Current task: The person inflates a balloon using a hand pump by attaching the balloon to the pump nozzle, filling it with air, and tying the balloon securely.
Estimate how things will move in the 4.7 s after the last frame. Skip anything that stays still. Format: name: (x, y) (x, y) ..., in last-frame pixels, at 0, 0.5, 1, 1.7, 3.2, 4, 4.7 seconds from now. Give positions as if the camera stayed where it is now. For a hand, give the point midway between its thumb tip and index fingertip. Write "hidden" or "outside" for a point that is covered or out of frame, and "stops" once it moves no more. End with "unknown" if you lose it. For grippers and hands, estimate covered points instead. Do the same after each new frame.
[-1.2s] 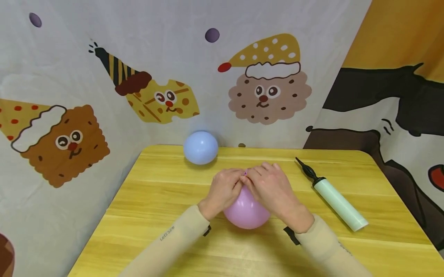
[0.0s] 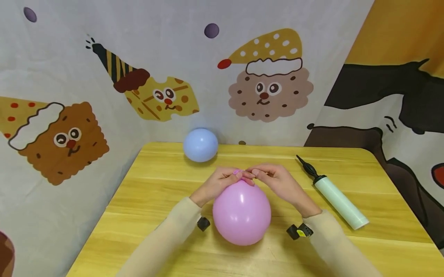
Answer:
pink balloon: (241, 213) (244, 206) (246, 209) (237, 216) (239, 224) (243, 218) (246, 215)
left hand: (249, 177) (243, 167) (247, 170) (248, 177) (256, 184) (254, 179) (251, 174)
right hand: (251, 171) (253, 173) (259, 165) (248, 176) (261, 185) (259, 181) (258, 182)

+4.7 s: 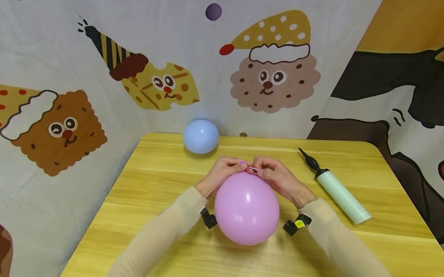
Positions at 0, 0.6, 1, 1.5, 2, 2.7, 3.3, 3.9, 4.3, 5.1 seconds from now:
pink balloon: (247, 209) (246, 208) (250, 204) (246, 212) (244, 210) (238, 206) (238, 206) (237, 205) stops
left hand: (253, 167) (253, 170) (253, 169) (252, 173) (248, 170) (251, 174) (250, 173) (250, 172) (251, 174) (249, 176)

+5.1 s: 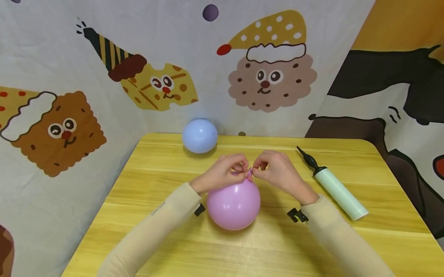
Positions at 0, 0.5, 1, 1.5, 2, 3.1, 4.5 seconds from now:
pink balloon: (234, 204) (237, 208) (243, 203) (243, 201) (251, 199) (241, 171) (237, 153)
left hand: (247, 175) (242, 168) (245, 166) (251, 162) (250, 157) (252, 170) (215, 145)
right hand: (255, 171) (252, 164) (246, 172) (253, 169) (261, 171) (272, 167) (250, 152)

